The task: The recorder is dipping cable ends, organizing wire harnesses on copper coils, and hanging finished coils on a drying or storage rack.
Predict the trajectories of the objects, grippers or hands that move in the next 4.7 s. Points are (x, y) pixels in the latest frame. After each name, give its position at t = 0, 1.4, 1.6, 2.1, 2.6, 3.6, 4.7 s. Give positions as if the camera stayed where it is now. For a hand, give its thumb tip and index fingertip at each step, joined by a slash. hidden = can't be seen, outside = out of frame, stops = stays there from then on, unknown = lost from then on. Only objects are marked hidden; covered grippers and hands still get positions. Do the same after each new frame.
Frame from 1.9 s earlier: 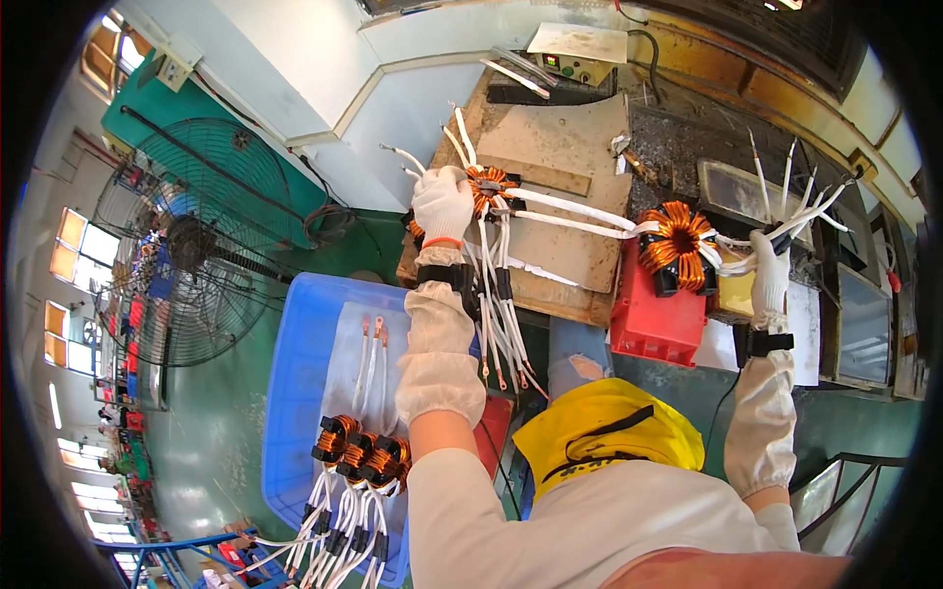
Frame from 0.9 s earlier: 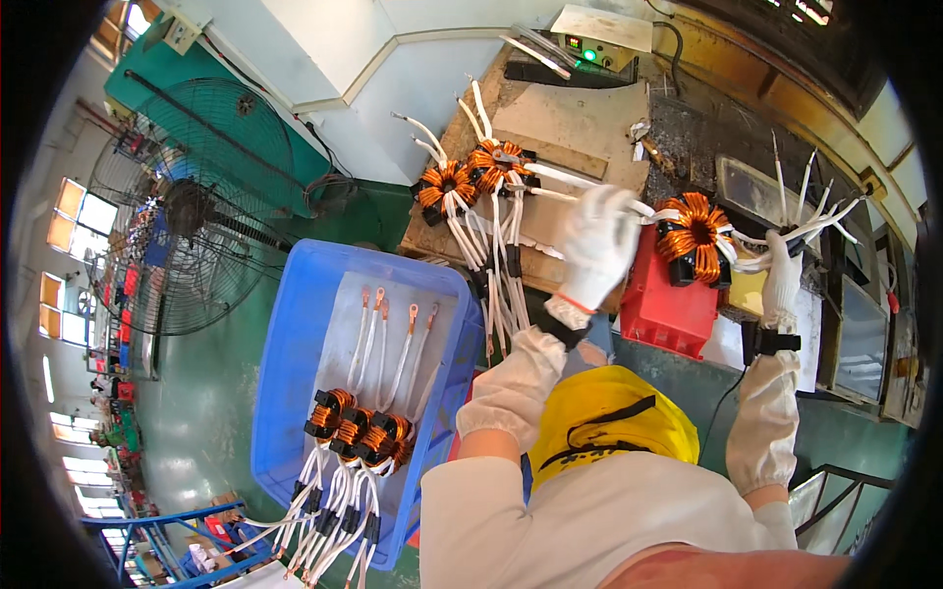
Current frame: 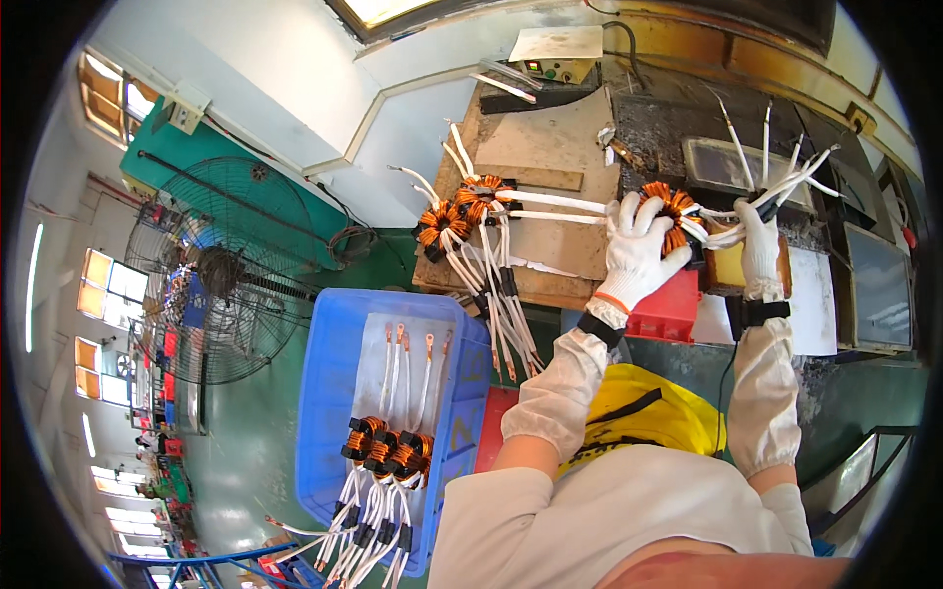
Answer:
copper toroidal coil with white leads: (666, 218) (659, 219) (660, 219) (660, 219) (665, 218) (665, 223) (691, 225)
left hand: (682, 254)/(667, 225) (669, 254)/(659, 225) (669, 253)/(658, 224) (667, 253)/(656, 225) (682, 248)/(679, 216) (807, 183)/(802, 170) (838, 259)/(865, 248)
right hand: (743, 205)/(745, 203) (727, 208)/(735, 205) (728, 207)/(735, 205) (729, 208)/(735, 205) (725, 207)/(732, 203) (728, 199)/(732, 188) (747, 225)/(745, 207)

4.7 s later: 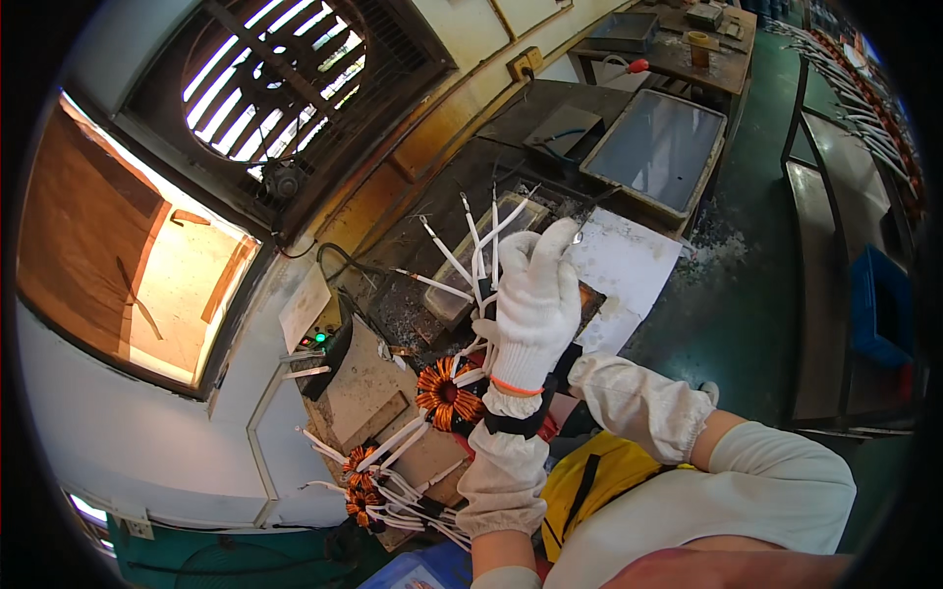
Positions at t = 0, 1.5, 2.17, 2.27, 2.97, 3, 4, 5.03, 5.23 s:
copper toroidal coil with white leads: (449, 393) (459, 377) (461, 375) (462, 374) (465, 382) stops
left hand: (558, 266)/(562, 228) (476, 367)/(451, 353) stops
right hand: (504, 310)/(490, 300) (486, 313)/(488, 300) (488, 311)/(491, 299) (488, 310)/(492, 299) (485, 307)/(488, 295) (485, 307)/(488, 295) (484, 316)/(489, 309) stops

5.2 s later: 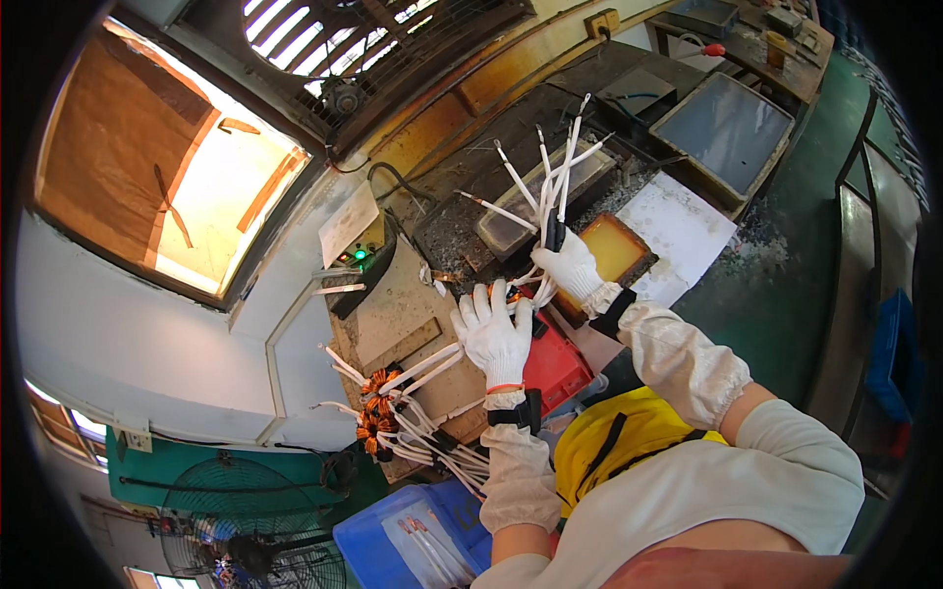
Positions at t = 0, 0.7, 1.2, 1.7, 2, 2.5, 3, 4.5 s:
copper toroidal coil with white leads: (501, 314) (514, 312) (508, 318) (495, 317) (499, 317) (494, 318) (670, 272) hidden
left hand: (522, 302)/(498, 284) (509, 308)/(491, 286) (499, 311)/(480, 290) (495, 315)/(491, 303) (444, 374)/(448, 369) (433, 337)/(450, 338) (538, 293)/(555, 303) (915, 256)/(917, 259)
right hand: (540, 253)/(546, 245) (525, 255)/(528, 241) (516, 260)/(519, 244) (541, 246)/(543, 236) (547, 241)/(552, 228) (552, 245)/(560, 233) (721, 217)/(722, 212) unknown

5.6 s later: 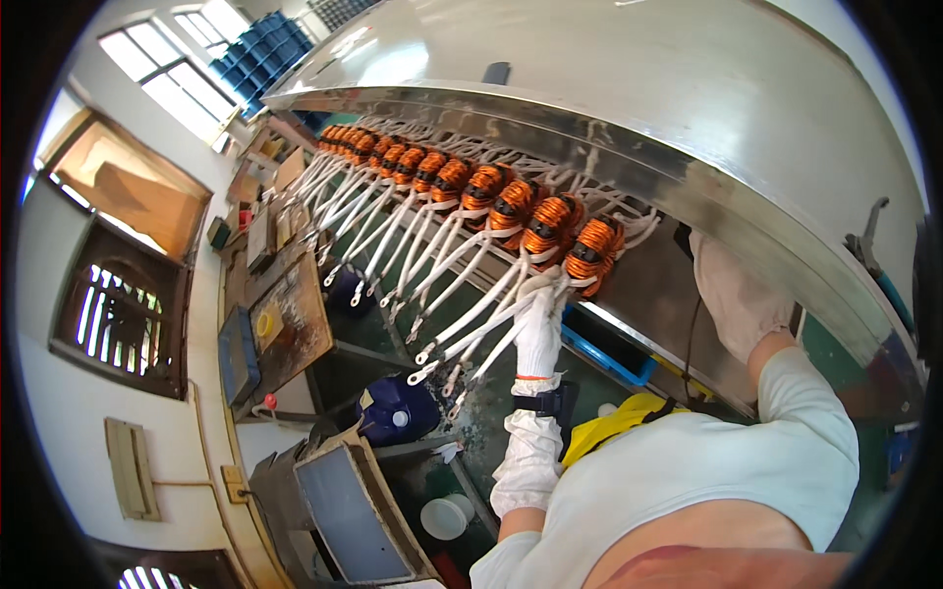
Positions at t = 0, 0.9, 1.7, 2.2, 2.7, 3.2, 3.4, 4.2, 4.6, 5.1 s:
copper toroidal coil with white leads: (594, 253) (586, 253) (536, 229) (539, 229) (524, 231) (524, 231) (524, 231) (524, 231) (524, 231) hidden
left hand: (546, 288)/(549, 280) (538, 282)/(542, 269) (484, 258)/(489, 246) (488, 264)/(497, 255) (534, 492)/(526, 492) (592, 561)/(594, 564) (562, 572)/(566, 573) (547, 517)/(546, 517) (540, 516)/(541, 513) (578, 548)/(585, 544)
right hand: (679, 170)/(669, 167) (596, 274)/(594, 209) (545, 254)/(540, 190) (557, 241)/(557, 181) (564, 388)/(548, 377) (520, 478)/(508, 464) (521, 527)/(513, 515) (502, 459)/(497, 445) (513, 460)/(509, 448) (545, 484)/(542, 468)

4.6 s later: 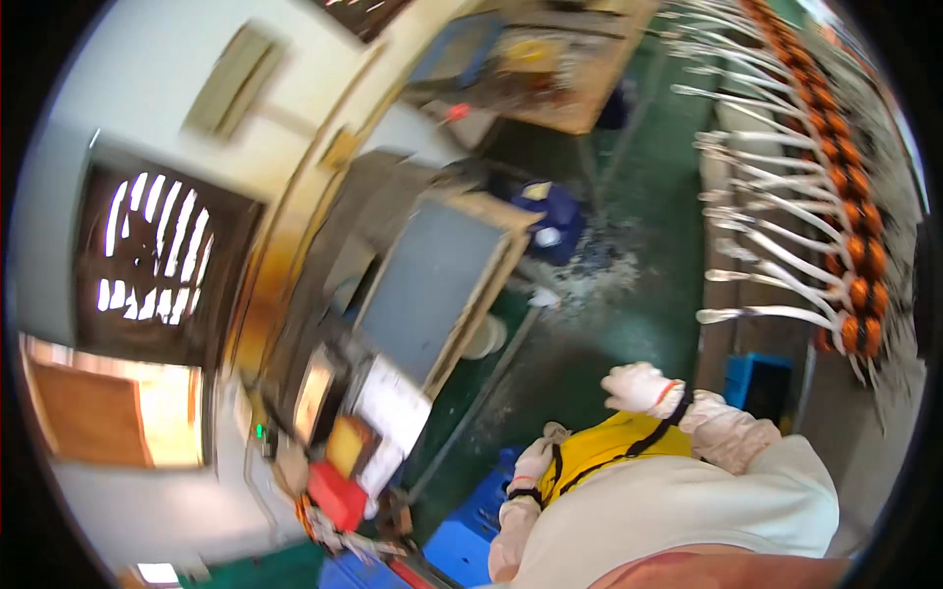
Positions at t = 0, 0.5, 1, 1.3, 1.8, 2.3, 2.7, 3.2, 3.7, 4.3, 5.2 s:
copper toroidal coil with white leads: hidden (308, 506) (308, 506) (308, 506) (308, 506) (308, 506) (313, 506) (307, 515) (317, 509) (331, 502) (310, 517)
left hand: (550, 444)/(551, 440) (529, 486)/(532, 487) (503, 497)/(511, 501) (467, 498)/(479, 502) (395, 524)/(409, 526) (381, 532)/(377, 531) (389, 529)/(363, 534) (372, 532)/(376, 531) (325, 516)/(325, 511) (329, 493)/(332, 496) (273, 506)/(278, 504)
right hand: (609, 403)/(617, 390) (584, 429)/(596, 414) (546, 417)/(550, 405) (502, 442)/(509, 434) (473, 477)/(480, 468) (464, 476)/(472, 472) (407, 535)/(408, 527) (368, 529)/(380, 530) (393, 529)/(398, 528) (394, 532)/(402, 529) (384, 534)/(370, 521)

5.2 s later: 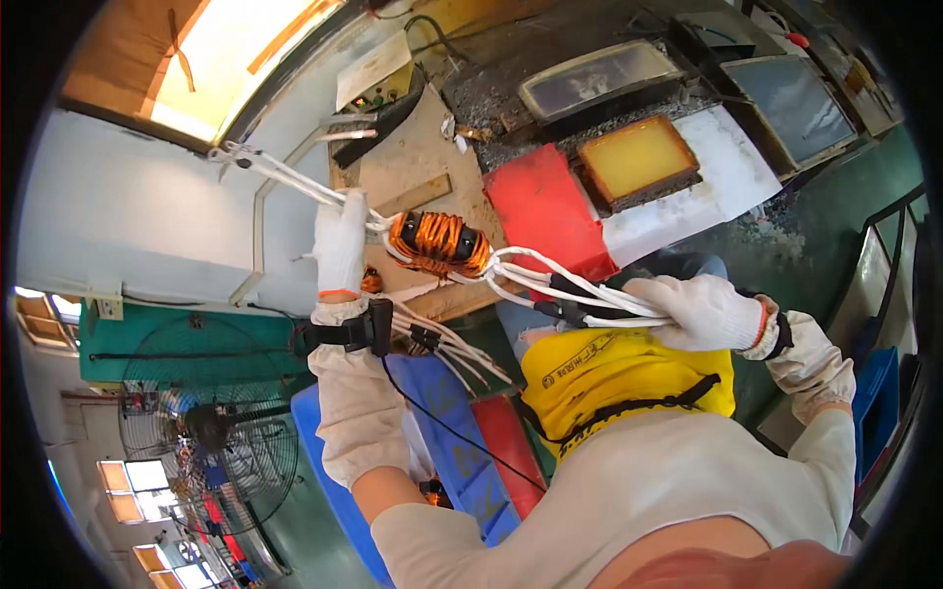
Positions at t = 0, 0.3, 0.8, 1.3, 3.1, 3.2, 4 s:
copper toroidal coil with white leads: (439, 244) (496, 224) (530, 197) (514, 198) (530, 193) stops
left hand: (357, 191)/(363, 198) (418, 167)/(425, 177) (471, 177)/(444, 176) (592, 195)/(589, 189) (602, 199)/(595, 196) (603, 199)/(596, 196) (599, 190)/(590, 189)
right hand: (663, 326)/(642, 291) (734, 267)/(699, 248) (728, 237)/(720, 213) (770, 233)/(768, 190) (729, 217)/(721, 214) (735, 215)/(727, 210) (674, 201)/(661, 197)

